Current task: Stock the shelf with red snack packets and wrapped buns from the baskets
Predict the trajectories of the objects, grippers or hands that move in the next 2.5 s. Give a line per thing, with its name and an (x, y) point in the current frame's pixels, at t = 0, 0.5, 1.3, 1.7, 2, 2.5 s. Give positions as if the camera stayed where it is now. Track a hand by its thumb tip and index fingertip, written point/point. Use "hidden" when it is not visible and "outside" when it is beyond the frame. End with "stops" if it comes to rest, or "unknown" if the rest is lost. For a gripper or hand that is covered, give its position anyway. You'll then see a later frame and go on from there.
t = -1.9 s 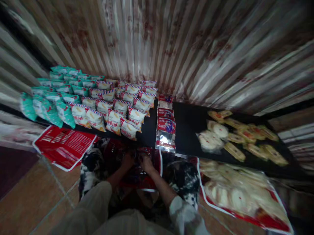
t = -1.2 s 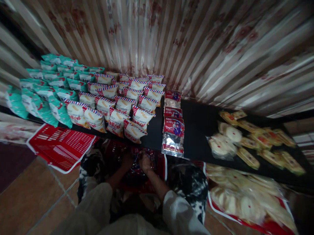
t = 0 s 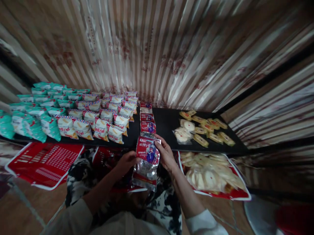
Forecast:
red and silver snack packet: (147, 161) (157, 136) (149, 106) stops
left hand: (141, 158)/(140, 160) (152, 133)/(151, 134) unknown
right hand: (155, 142)/(154, 135) (161, 142)/(161, 134) (153, 110)/(153, 106) (150, 111)/(150, 108) stops

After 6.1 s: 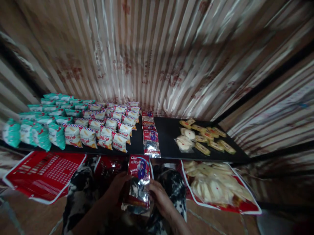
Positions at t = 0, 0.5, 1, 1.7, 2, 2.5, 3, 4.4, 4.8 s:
red and silver snack packet: (138, 183) (151, 158) (156, 127) (150, 126) (150, 124) (149, 120) (149, 120) (148, 123) (148, 123)
left hand: (134, 175)/(132, 178) (148, 152)/(145, 156) (154, 137)/(152, 131) (147, 132)/(148, 129) (147, 134)/(148, 130) (149, 136)/(149, 132) (148, 137)/(149, 133) (120, 163)/(120, 157) (118, 164)/(120, 162)
right hand: (145, 187)/(145, 187) (158, 166)/(156, 162) (160, 132)/(160, 130) (155, 128)/(155, 126) (155, 128)/(156, 125) (146, 125)/(147, 121) (147, 125)/(147, 122) (133, 167)/(132, 162) (129, 172)/(128, 168)

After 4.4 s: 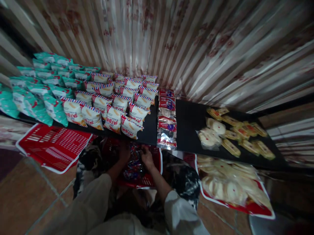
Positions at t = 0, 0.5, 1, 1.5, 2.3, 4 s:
red and silver snack packet: hidden (133, 161) (136, 162) (148, 163) (158, 175) (171, 96)
left hand: (128, 146)/(128, 140) (126, 147)/(128, 145) (128, 155)/(130, 155) (130, 169)/(128, 165) (156, 194)/(154, 179) (171, 103)/(170, 97)
right hand: (141, 151)/(140, 146) (137, 156)/(136, 151) (143, 162)/(144, 153) (158, 188)/(154, 178) (173, 197)/(168, 183) (179, 95)/(181, 90)

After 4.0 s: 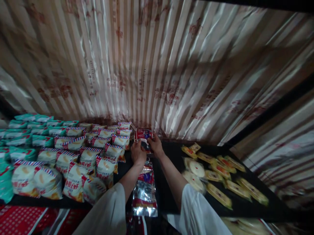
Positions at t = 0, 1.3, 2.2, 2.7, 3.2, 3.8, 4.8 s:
red and silver snack packet: hidden hidden hidden hidden outside outside (148, 162)
left hand: (141, 148)/(141, 141) (141, 155)/(141, 148) outside/(101, 234) unknown
right hand: (148, 139)/(150, 133) (146, 146)/(145, 142) outside/(113, 234) outside/(102, 233) outside outside (155, 161)/(154, 157)

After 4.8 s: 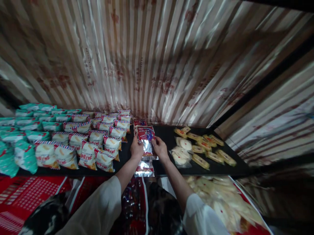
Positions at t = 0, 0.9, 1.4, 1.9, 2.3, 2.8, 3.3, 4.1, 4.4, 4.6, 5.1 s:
red and silver snack packet: (147, 142) (142, 130) (141, 128) (140, 128) (141, 131) stops
red and silver snack packet: hidden hidden hidden hidden hidden hidden (118, 205) (121, 202) (129, 207) (133, 211) (141, 189)
left hand: (143, 143)/(138, 133) (139, 136)/(139, 132) (138, 136)/(137, 132) (138, 138)/(136, 132) (123, 189)/(129, 188) (111, 214)/(116, 211) (108, 208)/(114, 201) (110, 206)/(117, 198) (122, 208)/(127, 199) (129, 202)/(131, 193) (138, 183)/(138, 180)
right hand: (153, 139)/(152, 137) (147, 133)/(149, 130) (142, 133)/(145, 127) (144, 133)/(146, 129) (125, 183)/(121, 181) (127, 198)/(128, 197) (125, 197)/(127, 188) (132, 193)/(134, 195) (140, 192)/(141, 191) (144, 196)/(145, 191) (148, 190)/(147, 182)

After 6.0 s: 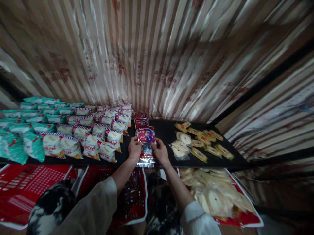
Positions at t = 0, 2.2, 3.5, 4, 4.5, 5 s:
red and silver snack packet: (146, 141) (144, 134) (143, 137) stops
right hand: (153, 143)/(153, 138) (147, 137)/(150, 133) (121, 195)/(118, 193) unknown

